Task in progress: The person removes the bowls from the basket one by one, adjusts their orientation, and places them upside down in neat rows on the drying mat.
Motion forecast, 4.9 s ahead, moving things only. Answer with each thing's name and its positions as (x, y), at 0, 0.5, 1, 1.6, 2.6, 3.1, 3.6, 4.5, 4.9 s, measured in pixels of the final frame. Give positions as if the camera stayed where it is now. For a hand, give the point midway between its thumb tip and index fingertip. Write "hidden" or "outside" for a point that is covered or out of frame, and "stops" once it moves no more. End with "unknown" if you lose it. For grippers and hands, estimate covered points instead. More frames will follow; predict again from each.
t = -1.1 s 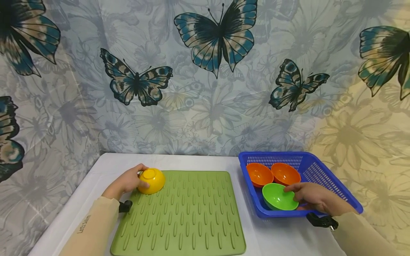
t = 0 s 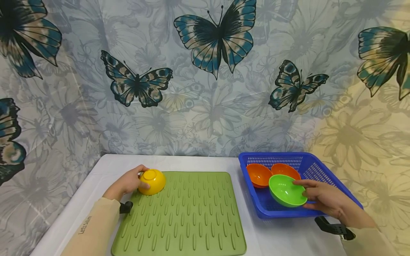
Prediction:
green plastic bowl: (288, 191) (281, 192) (267, 197) (255, 200) (234, 199) (224, 198) (218, 200) (211, 199) (210, 199)
left hand: (155, 180) (155, 180) (155, 180) (154, 179) (191, 180) (205, 190) (207, 194) stops
right hand: (302, 190) (296, 189) (282, 192) (271, 195) (251, 195) (242, 194) (235, 196) (240, 186) (246, 182)

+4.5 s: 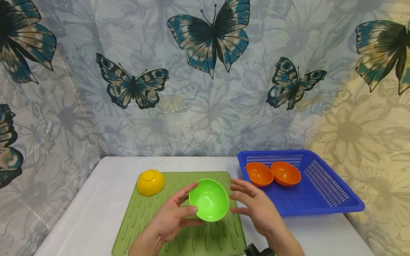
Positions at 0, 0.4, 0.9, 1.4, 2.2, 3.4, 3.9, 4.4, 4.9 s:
green plastic bowl: (209, 200) (207, 199) (209, 201) (214, 201) (217, 217) (218, 225) (218, 222) (218, 210) (216, 210)
left hand: (204, 196) (204, 197) (208, 205) (212, 222) (215, 242) (225, 255) (227, 255) (230, 220) (222, 212)
right hand: (238, 186) (244, 181) (244, 183) (241, 186) (235, 197) (231, 208) (231, 207) (233, 198) (230, 199)

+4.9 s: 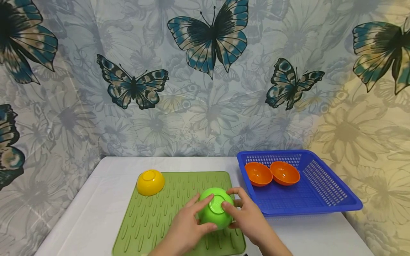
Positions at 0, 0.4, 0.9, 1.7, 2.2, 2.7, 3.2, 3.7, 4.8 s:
green plastic bowl: (216, 208) (214, 209) (212, 210) (212, 187) (216, 182) stops
left hand: (222, 211) (219, 209) (216, 209) (215, 185) (220, 178) stops
right hand: (229, 198) (227, 199) (221, 208) (224, 186) (228, 180) (229, 180) (228, 181) (229, 182) (219, 196)

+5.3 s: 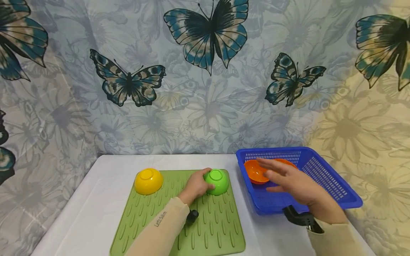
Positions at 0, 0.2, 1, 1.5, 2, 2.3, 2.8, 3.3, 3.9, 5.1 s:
orange plastic bowl: (284, 166) (284, 166) (284, 166) (284, 166) (284, 166) (284, 171) (285, 170) (287, 168) (288, 165) (265, 182)
right hand: (267, 167) (294, 150) (311, 163) (301, 166) (301, 168) (300, 170) (303, 172) (301, 171) (302, 166) (279, 179)

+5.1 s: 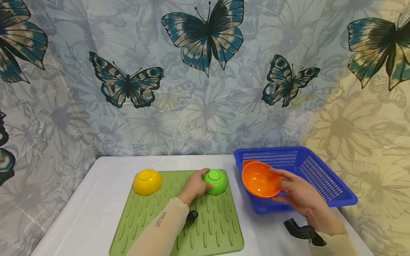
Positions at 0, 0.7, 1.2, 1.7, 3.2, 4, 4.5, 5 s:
orange plastic bowl: (261, 180) (245, 187) (241, 191) (232, 196) (222, 198) (213, 196) (210, 198) (212, 202)
left hand: (217, 178) (217, 178) (214, 172) (219, 187) (215, 192) (210, 192) (208, 195) (213, 211)
right hand: (276, 177) (260, 185) (256, 188) (248, 193) (237, 196) (247, 184) stops

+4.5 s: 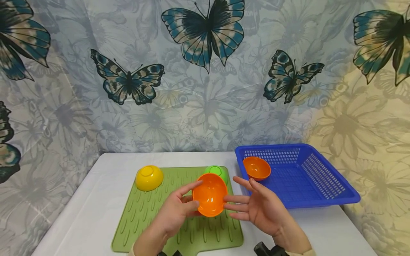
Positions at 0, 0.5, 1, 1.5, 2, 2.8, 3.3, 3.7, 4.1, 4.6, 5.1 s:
orange plastic bowl: (209, 195) (211, 199) (215, 203) (216, 216) (217, 221) (217, 214) (215, 208) (208, 208) (197, 216) (168, 221) (143, 223)
left hand: (208, 192) (212, 207) (214, 225) (215, 240) (223, 250) (228, 232) (217, 206) (210, 202) (202, 213) (171, 219) (145, 221)
right hand: (248, 180) (245, 181) (243, 185) (236, 197) (232, 205) (229, 202) (223, 202) (217, 206) (206, 211) (177, 220) (152, 220)

